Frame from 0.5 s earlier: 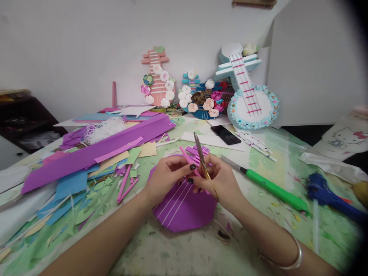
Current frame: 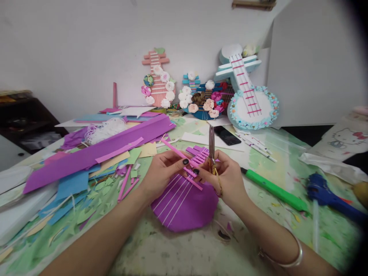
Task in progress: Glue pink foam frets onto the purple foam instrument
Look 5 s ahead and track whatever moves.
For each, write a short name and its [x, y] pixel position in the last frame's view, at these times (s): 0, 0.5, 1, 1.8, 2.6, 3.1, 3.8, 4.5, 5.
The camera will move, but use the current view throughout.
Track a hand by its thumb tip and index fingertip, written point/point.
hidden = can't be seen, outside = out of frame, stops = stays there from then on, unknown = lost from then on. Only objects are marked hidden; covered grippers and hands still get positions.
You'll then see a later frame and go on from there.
pink foam fret strip: [180, 155] [160, 142] [161, 141] [158, 139] [159, 141] [157, 139] [160, 140] [162, 142] [164, 144]
gold-handled scissors: [213, 160] [201, 164] [199, 164] [199, 165] [205, 161] [204, 162] [204, 163] [203, 164] [202, 166]
left hand: [190, 161]/[190, 158] [174, 149]/[174, 146] [172, 147]/[171, 144] [172, 146]/[170, 143] [171, 146]/[171, 142] [168, 144]/[168, 140] [171, 145]/[169, 143] [174, 147]/[173, 146] [176, 149]/[175, 147]
right hand: [196, 171]/[210, 167] [202, 171]/[209, 167] [205, 169]/[210, 168] [206, 168]/[210, 169] [207, 165]/[214, 166] [213, 163]/[215, 165] [210, 164]/[216, 167] [206, 165]/[215, 169] [203, 167]/[213, 170]

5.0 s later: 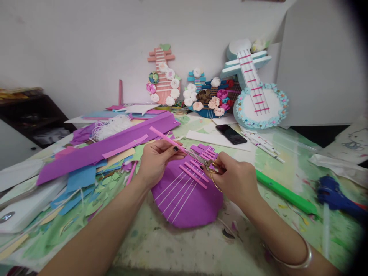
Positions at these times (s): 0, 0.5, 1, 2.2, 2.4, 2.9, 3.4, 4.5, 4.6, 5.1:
pink foam fret strip: [170, 141] [173, 143] [177, 147] [181, 151] [182, 151] [175, 134] [163, 139] [113, 129] [136, 142] [204, 186]
gold-handled scissors: [207, 164] [206, 164] [206, 165] [206, 165] [206, 164] [247, 142] [249, 144] hidden hidden hidden
purple foam instrument: [190, 189] [190, 189] [190, 189] [190, 189] [190, 189] [190, 189] [193, 178] [229, 116] [227, 122] [221, 158]
left hand: [182, 146]/[181, 145] [185, 149]/[183, 148] [186, 152]/[185, 150] [189, 156]/[187, 158] [189, 155]/[187, 157] [178, 147]/[173, 152] [174, 158]/[160, 152] [143, 129]/[130, 135] [160, 143]/[141, 152] [203, 185]/[205, 196]
right hand: [208, 165]/[219, 169] [206, 166]/[217, 169] [205, 167]/[216, 170] [207, 167]/[216, 169] [206, 167]/[217, 168] [250, 153]/[253, 153] [252, 148]/[251, 146] [232, 150]/[233, 144] [236, 156]/[237, 150] [231, 205]/[231, 195]

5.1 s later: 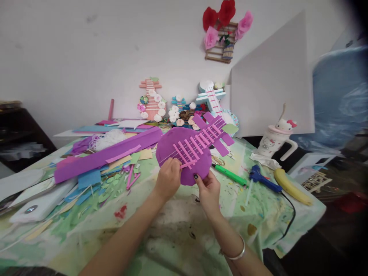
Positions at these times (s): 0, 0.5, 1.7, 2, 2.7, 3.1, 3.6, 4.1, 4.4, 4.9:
pink foam fret strip: [182, 166] [125, 184] [159, 197] [160, 194] [169, 193] [176, 194] [179, 195] [173, 194] [177, 202] [197, 218]
purple foam instrument: [190, 152] [187, 176] [184, 182] stops
left hand: [181, 166]/[183, 171] [155, 184]/[142, 197] [176, 204]/[165, 207] [172, 203]/[165, 207] [185, 202]/[173, 209] [192, 207]/[179, 211] [195, 205]/[181, 211] [188, 201]/[178, 211] [178, 200]/[180, 215] [199, 228]/[198, 219]
right hand: [195, 174]/[197, 172] [196, 186]/[195, 184] [200, 177]/[197, 179] [202, 172]/[203, 177] [186, 205]/[182, 205] [195, 207]/[193, 214] [197, 206]/[196, 213] [204, 207]/[204, 214] [210, 201]/[215, 213] [201, 203]/[199, 198]

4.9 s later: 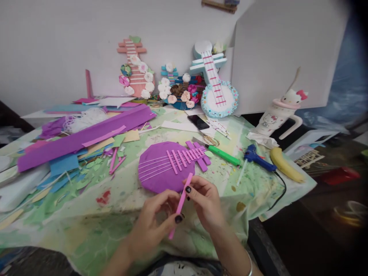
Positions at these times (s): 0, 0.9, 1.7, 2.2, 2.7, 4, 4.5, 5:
pink foam fret strip: [181, 205] [183, 211] [151, 185] [159, 188] [178, 194] [149, 187] [152, 188] [154, 197]
blue hot glue gun: [257, 159] [257, 159] [257, 151] [222, 188] hidden [184, 214] [183, 209] [192, 194]
left hand: [182, 216]/[183, 205] [181, 248]/[176, 191] [154, 218]/[145, 174] [160, 226]/[152, 177] [178, 217]/[173, 197] [144, 192]/[143, 176] [147, 188]/[146, 178] [151, 184]/[149, 182]
right hand: [186, 189]/[185, 184] [190, 183]/[184, 183] [258, 157]/[262, 155] [221, 194]/[216, 195] unknown

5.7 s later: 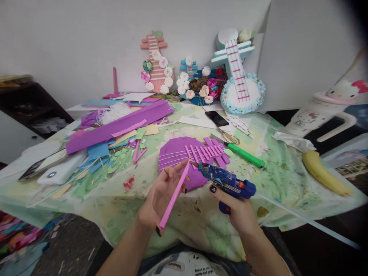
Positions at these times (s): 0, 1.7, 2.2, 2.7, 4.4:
pink foam fret strip: [175, 194] hidden hidden hidden [174, 182]
blue hot glue gun: [227, 182] [218, 194] [218, 192] [215, 194] [212, 212]
right hand: [211, 188]/[209, 181] [204, 208]/[204, 199] [203, 208]/[204, 199] [201, 210]/[202, 200] [199, 234]/[203, 204]

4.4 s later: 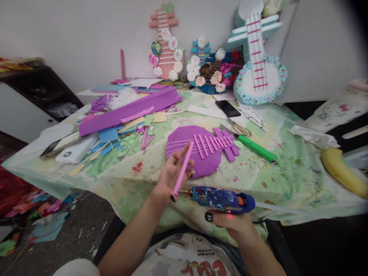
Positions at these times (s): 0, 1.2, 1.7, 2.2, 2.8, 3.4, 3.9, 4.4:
pink foam fret strip: [183, 168] [185, 161] [193, 146] [193, 146] [191, 147] stops
blue hot glue gun: [222, 200] [270, 173] [279, 166] [287, 161] stops
left hand: [175, 202]/[182, 158] [186, 186]/[176, 153] [194, 162]/[186, 142] [193, 160]/[189, 144] [191, 160]/[187, 143] [190, 160]/[188, 144] stops
right hand: [207, 218]/[212, 192] [247, 173]/[245, 173] unknown

